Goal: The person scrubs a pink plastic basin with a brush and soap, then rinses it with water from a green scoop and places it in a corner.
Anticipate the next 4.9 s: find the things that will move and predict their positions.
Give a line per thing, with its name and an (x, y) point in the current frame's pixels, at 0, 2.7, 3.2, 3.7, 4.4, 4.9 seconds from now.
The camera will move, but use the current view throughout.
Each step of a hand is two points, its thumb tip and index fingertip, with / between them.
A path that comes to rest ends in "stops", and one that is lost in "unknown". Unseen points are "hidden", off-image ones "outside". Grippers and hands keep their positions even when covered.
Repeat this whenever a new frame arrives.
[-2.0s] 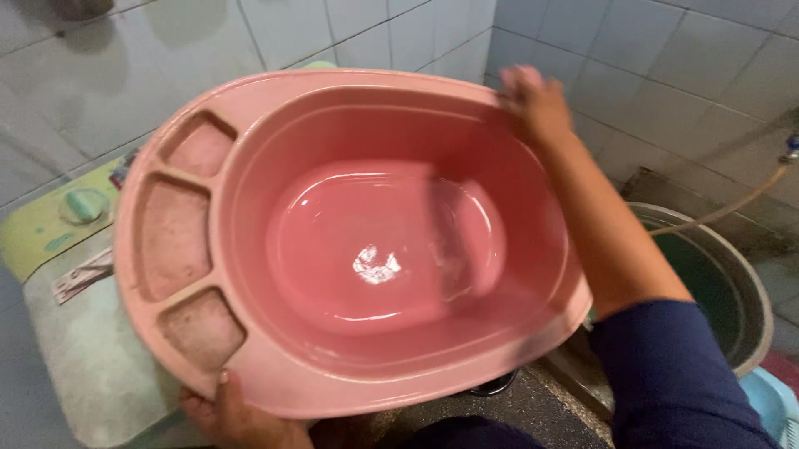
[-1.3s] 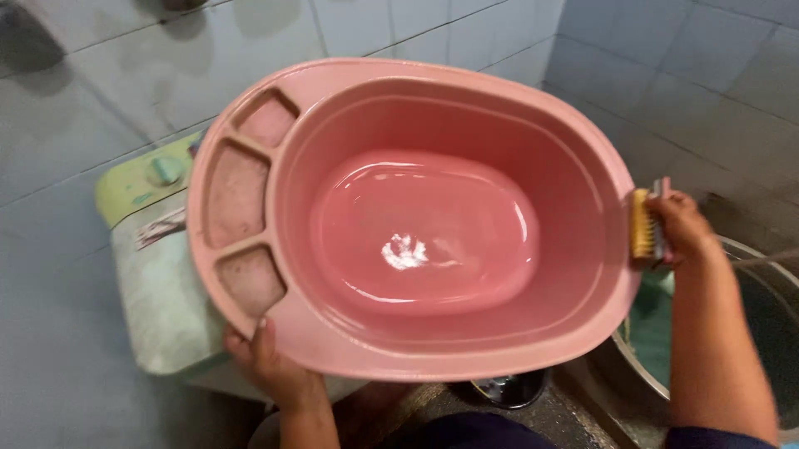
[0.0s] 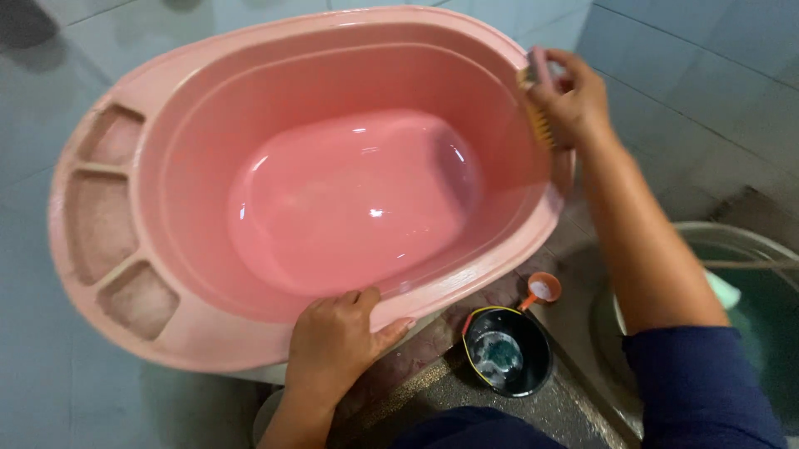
pink plastic basin: (318, 193) hidden hidden (350, 142) (382, 139) (363, 164)
scrub brush with yellow bristles: (539, 97) hidden hidden hidden (467, 205) (459, 227)
right hand: (535, 89)/(553, 55) outside outside (787, 160)/outside (520, 212)/(497, 192) (506, 243)/(476, 216)

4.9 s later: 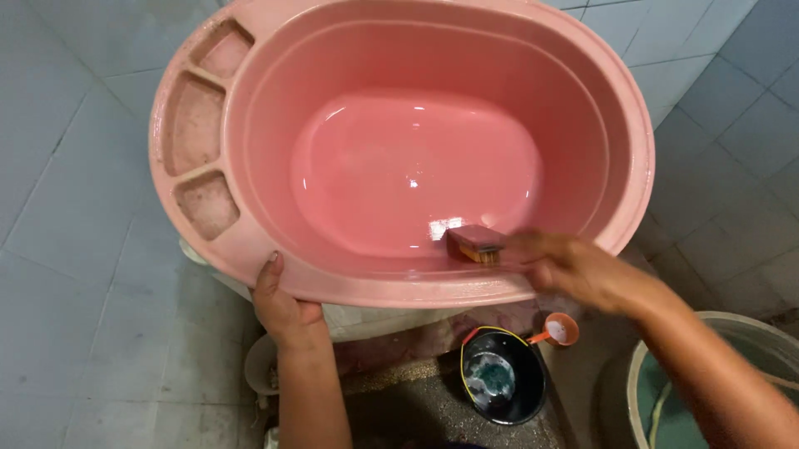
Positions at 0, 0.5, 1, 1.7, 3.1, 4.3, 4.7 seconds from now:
pink plastic basin: (402, 152) (416, 153) (424, 160) (422, 157) hidden outside (560, 435)
scrub brush with yellow bristles: (478, 244) (441, 193) (345, 204) (387, 177) (704, 408) outside outside
left hand: (280, 256)/(262, 235) (288, 267)/(279, 248) stops
right hand: (522, 276)/(501, 239) (454, 206)/(449, 182) (370, 219)/(343, 196) (400, 207)/(391, 182) (682, 412)/(689, 399) outside outside

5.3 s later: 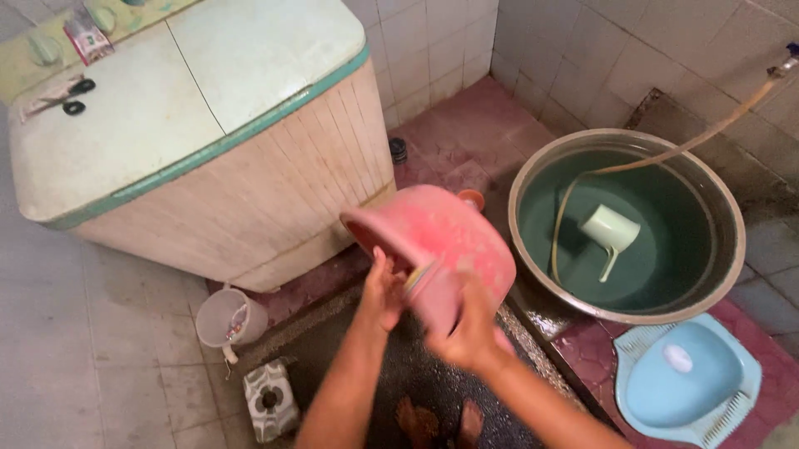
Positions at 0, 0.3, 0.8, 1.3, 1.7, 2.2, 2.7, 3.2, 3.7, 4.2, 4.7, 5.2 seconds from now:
pink plastic basin: (437, 256) (416, 259) (401, 265) (414, 259) (423, 255) (420, 278) (393, 268) (396, 278) (398, 307) (390, 292) (397, 313) (393, 300)
scrub brush with yellow bristles: (433, 296) (408, 318) (424, 243) (466, 219) (437, 226) (401, 286) (439, 242) (399, 247) (381, 271) (354, 294) (387, 231) (402, 239)
left hand: (380, 246)/(399, 252) (375, 276)/(383, 276) (384, 306)/(372, 275) (391, 312)/(379, 265) (389, 331)/(384, 275) (373, 330)/(379, 280) (356, 328)/(350, 280) (367, 336)/(359, 284) (379, 324)/(380, 282) (353, 347)/(357, 300) (359, 403)/(356, 339) (366, 392)/(351, 339)
right hand: (432, 323)/(448, 281) (424, 342)/(428, 286) (420, 279)/(412, 248) (450, 259)/(456, 228) (440, 253)/(438, 221) (416, 305)/(402, 266) (434, 273)/(441, 243) (413, 237)/(386, 240) (385, 269)/(393, 248) (362, 310)/(357, 286) (389, 234)/(391, 235) (401, 236)/(396, 224)

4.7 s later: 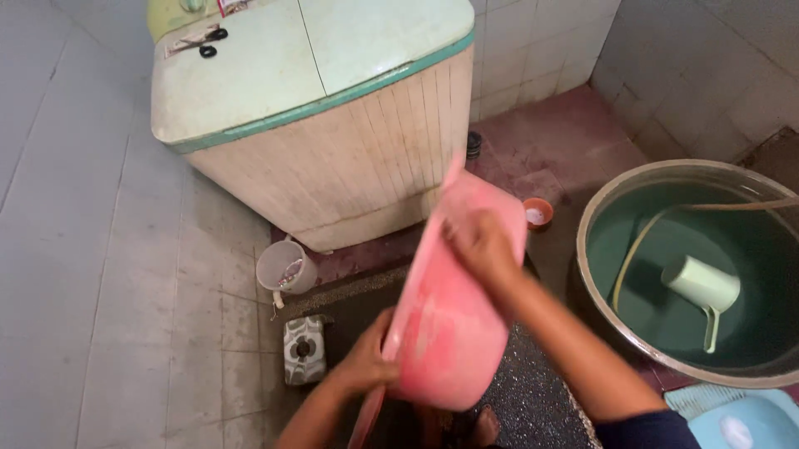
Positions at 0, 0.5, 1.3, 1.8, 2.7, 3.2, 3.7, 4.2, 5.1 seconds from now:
pink plastic basin: (452, 297) (447, 286) (447, 288) (449, 282) (424, 293) (428, 268) (426, 275) (405, 270) (443, 295)
scrub brush with yellow bristles: (459, 218) (471, 229) (447, 179) (464, 190) (387, 272) (400, 243) (405, 254) (398, 290) (444, 218)
left hand: (401, 368)/(407, 312) (405, 363)/(400, 313) (397, 315)/(397, 279) (401, 329)/(399, 290) (406, 292)/(397, 263) (391, 301)/(391, 262) (391, 312)/(392, 273) (378, 305)/(372, 271) (418, 343)/(412, 306)
right hand: (461, 221)/(461, 223) (471, 226)/(467, 214) (435, 216)/(432, 179) (467, 180)/(464, 162) (391, 290)/(383, 254) (398, 258)/(400, 219) (404, 276)/(402, 237) (407, 306)/(401, 264) (452, 201)/(431, 208)

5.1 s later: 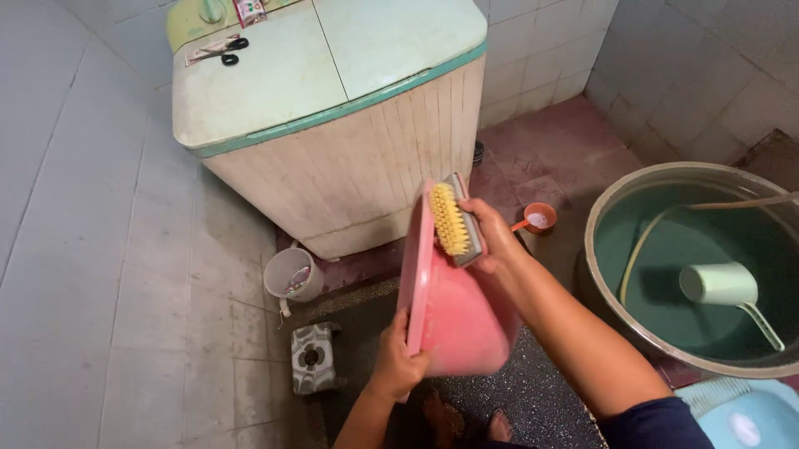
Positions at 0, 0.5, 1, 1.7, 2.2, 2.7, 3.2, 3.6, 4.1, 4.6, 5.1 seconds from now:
pink plastic basin: (456, 297) (450, 320) (425, 306) (432, 301) (450, 306) (456, 284) (445, 327) (434, 310) (443, 288) (443, 311) (466, 295)
scrub brush with yellow bristles: (454, 221) (423, 292) (445, 253) (440, 262) (475, 236) (477, 243) (436, 314) (485, 282) (431, 283) (462, 238) (509, 215)
left hand: (432, 344)/(425, 308) (407, 243)/(425, 253) (393, 297)/(395, 267) (395, 339)/(402, 297) (414, 340)/(417, 300) (454, 365)/(442, 317) (435, 242)/(444, 261) (410, 300)/(403, 270) (404, 325)/(411, 286) (411, 341)/(415, 299) (434, 349)/(429, 312)
right hand: (463, 203)/(441, 211) (425, 288)/(423, 259) (441, 267)/(452, 237) (443, 282)/(450, 250) (469, 247)/(478, 236) (478, 226)/(464, 227) (434, 318)/(420, 282) (479, 278)/(479, 248) (428, 304)/(424, 261) (460, 264)/(460, 233) (521, 196)/(503, 196)

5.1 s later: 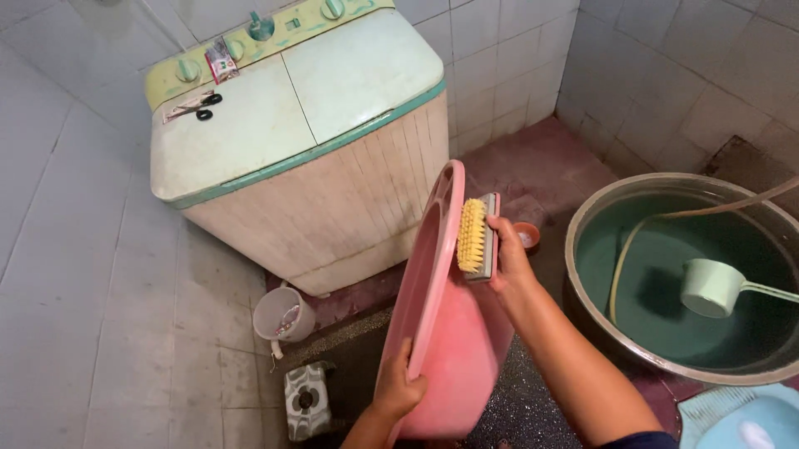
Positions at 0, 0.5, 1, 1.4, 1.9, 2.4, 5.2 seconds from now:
pink plastic basin: (449, 318) (461, 309) (421, 323) (424, 293) (414, 297) (381, 319) hidden
scrub brush with yellow bristles: (478, 237) (441, 305) (452, 315) (424, 272) (411, 310) (501, 288) (533, 269)
pale green water scoop: (713, 288) (713, 288) (713, 288) (713, 288) (713, 288) (713, 288) (685, 302)
left hand: (422, 375)/(416, 339) (401, 245)/(421, 251) (398, 291)/(402, 277) (380, 308)/(392, 276) (372, 312)/(380, 280) (329, 333)/(336, 314) unknown
right hand: (486, 218)/(472, 219) (442, 290)/(439, 278) (453, 310)/(452, 284) (419, 285)/(435, 255) (422, 298)/(431, 279) (507, 265)/(483, 267) (673, 275)/(679, 283)

